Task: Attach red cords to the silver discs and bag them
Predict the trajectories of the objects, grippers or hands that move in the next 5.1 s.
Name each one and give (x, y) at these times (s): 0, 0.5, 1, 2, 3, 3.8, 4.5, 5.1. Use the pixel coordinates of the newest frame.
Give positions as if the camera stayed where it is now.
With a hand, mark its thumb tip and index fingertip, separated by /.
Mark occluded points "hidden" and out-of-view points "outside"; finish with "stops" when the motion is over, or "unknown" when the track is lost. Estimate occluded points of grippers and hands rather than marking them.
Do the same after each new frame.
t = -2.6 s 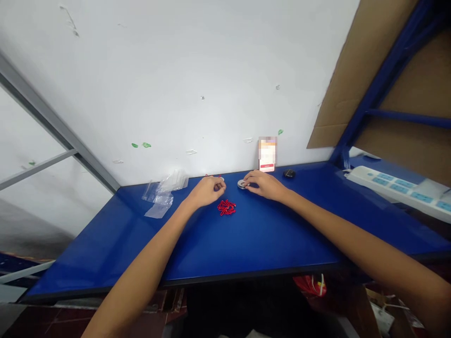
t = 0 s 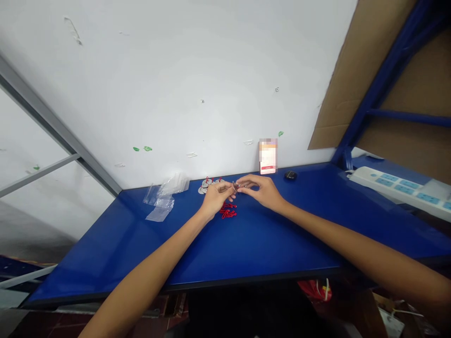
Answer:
silver disc: (235, 187) (236, 188) (237, 191) (213, 185) hidden hidden hidden hidden
silver disc: (246, 187) (246, 187) (246, 187) (244, 188) (238, 183) (235, 186) (234, 188) (235, 192)
short red cord: hidden hidden hidden hidden (226, 184) (234, 187) (235, 188) (227, 185)
left hand: (237, 187)/(237, 190) (235, 183)/(235, 186) (237, 189)/(236, 192) (220, 182)/(221, 187) (231, 183)/(228, 183) (233, 188)/(235, 188) (238, 189)/(236, 190) (239, 193)/(238, 191)
right hand: (239, 191)/(236, 184) (244, 184)/(239, 186) (241, 189)/(236, 187) (249, 185)/(248, 187) (246, 187)/(243, 183) (241, 192)/(236, 188) (241, 189)/(235, 188) (246, 188)/(240, 192)

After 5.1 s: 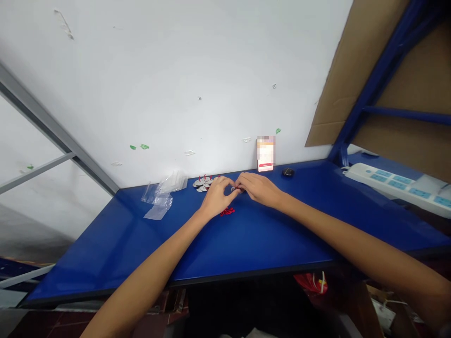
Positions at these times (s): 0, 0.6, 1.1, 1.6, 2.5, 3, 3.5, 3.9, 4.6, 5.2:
silver disc: (233, 189) (220, 182) (212, 181) hidden hidden hidden hidden hidden hidden hidden
silver disc: hidden (245, 184) (243, 184) (244, 182) (237, 184) (235, 185) (234, 184) stops
short red cord: (226, 182) (220, 180) (214, 178) hidden hidden hidden hidden hidden hidden hidden
short red cord: hidden hidden hidden (226, 202) (222, 181) (232, 184) stops
left hand: (237, 189)/(236, 188) (220, 182)/(221, 183) (218, 181)/(218, 180) (225, 201)/(221, 200) (224, 184)/(224, 181) (233, 187)/(232, 184) (232, 186)/(235, 186) (232, 187)/(235, 188) (238, 186)/(234, 186) (236, 185)/(235, 186)
right hand: (244, 185)/(238, 188) (241, 187)/(239, 184) (247, 188)/(246, 189) (247, 180)/(246, 182) (243, 185)/(239, 185) (240, 187)/(235, 187) (239, 188)/(235, 187) (239, 190)/(234, 190) (238, 183)/(235, 182) (238, 185)/(234, 181)

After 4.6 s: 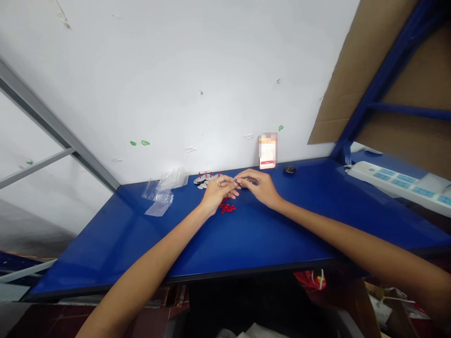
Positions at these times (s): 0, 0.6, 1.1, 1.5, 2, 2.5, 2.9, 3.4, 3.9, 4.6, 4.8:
silver disc: (235, 182) (233, 181) (233, 182) (219, 181) (213, 177) (206, 175) hidden hidden hidden hidden hidden
silver disc: hidden hidden hidden (239, 188) (245, 182) (243, 182) (244, 182) (242, 176) (238, 178) (236, 182) (236, 181)
short red cord: hidden hidden hidden hidden hidden hidden hidden (224, 198) (223, 177) (235, 182) (234, 182)
left hand: (240, 183)/(235, 184) (237, 183)/(236, 184) (238, 183)/(235, 185) (233, 183)/(233, 179) (219, 176)/(219, 176) (205, 171)/(206, 171) (223, 187)/(225, 190) (224, 197)/(222, 197) (223, 180)/(223, 176) (235, 182)/(236, 182) (234, 183)/(235, 183)
right hand: (239, 181)/(236, 180) (239, 183)/(236, 179) (240, 184)/(236, 184) (244, 182)/(239, 185) (244, 182)/(240, 181) (247, 188)/(245, 187) (248, 183)/(246, 185) (248, 178)/(244, 178) (245, 183)/(240, 181) (240, 185)/(235, 179) (238, 187)/(235, 175)

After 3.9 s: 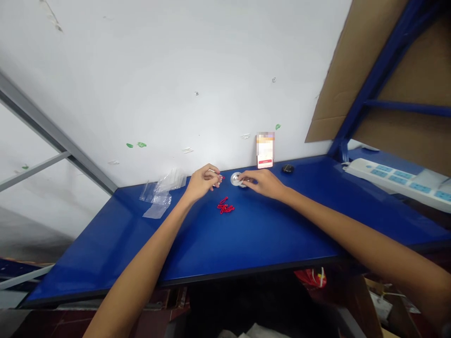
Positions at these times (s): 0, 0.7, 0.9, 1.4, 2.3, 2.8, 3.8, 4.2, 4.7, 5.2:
silver disc: (236, 178) (234, 182) (234, 181) (231, 184) (231, 183) (231, 184) (233, 183) (235, 189) (230, 206) (230, 206)
short red cord: (221, 177) (233, 182) (232, 182) (231, 184) (231, 182) (231, 184) (234, 183) (234, 186) (230, 206) (230, 206)
left hand: (220, 180)/(221, 176) (233, 182)/(234, 182) (232, 183)/(233, 183) (233, 184)/(231, 184) (232, 184)/(229, 182) (233, 184)/(230, 180) (236, 184)/(235, 185) (239, 188)/(240, 187) (229, 183)/(233, 184) (232, 187)/(236, 190)
right hand: (243, 183)/(238, 181) (238, 185)/(233, 179) (236, 187)/(232, 176) (235, 188)/(230, 178) (235, 186)/(231, 181) (235, 186)/(231, 181) (239, 184)/(235, 183) (237, 184)/(236, 185) (277, 138)/(279, 135) (267, 135)/(276, 134)

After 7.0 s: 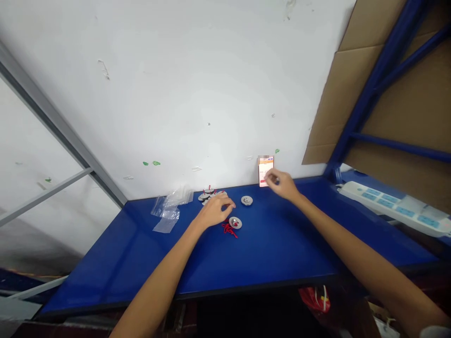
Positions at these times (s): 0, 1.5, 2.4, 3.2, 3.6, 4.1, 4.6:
silver disc: (235, 223) (238, 208) (205, 192) hidden hidden hidden hidden
silver disc: (247, 200) hidden (246, 201) (246, 199) (246, 200) (244, 190) (239, 205)
short red cord: (235, 223) (237, 208) hidden hidden hidden hidden hidden
short red cord: (205, 217) (205, 217) (205, 217) (207, 216) (215, 208) (234, 202) (226, 193)
left hand: (232, 206)/(236, 210) (229, 203)/(232, 203) (206, 192)/(205, 195) (206, 221)/(208, 216) (214, 213)/(216, 211) (236, 201)/(236, 201) (230, 194)/(228, 193)
right hand: (265, 178)/(267, 179) (242, 217)/(237, 206) (248, 200)/(244, 196) (249, 205)/(246, 203) (252, 206)/(249, 205) (245, 192)/(244, 192) (243, 204)/(241, 206)

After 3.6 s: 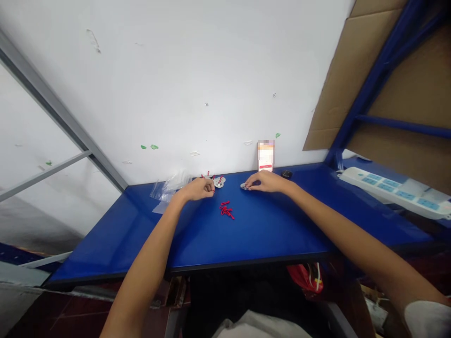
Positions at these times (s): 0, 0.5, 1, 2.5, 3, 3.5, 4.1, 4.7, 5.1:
silver disc: (244, 185) (241, 174) (236, 188) (236, 186) (234, 184) stops
short red cord: (212, 192) (231, 185) (223, 176) (232, 185) stops
left hand: (212, 196)/(214, 194) (233, 184)/(234, 185) (227, 177)/(226, 177) (234, 186)/(235, 186) (233, 184)/(232, 183) (233, 186)/(234, 187) (232, 187)/(229, 184) (233, 188)/(233, 188) (233, 187)/(230, 187)
right hand: (249, 190)/(246, 190) (243, 175)/(242, 177) (240, 187)/(238, 189) (236, 190)/(232, 183) (236, 189)/(232, 179) (236, 190)/(232, 180) (234, 191)/(228, 182) (235, 189)/(229, 181) (235, 188)/(231, 186)

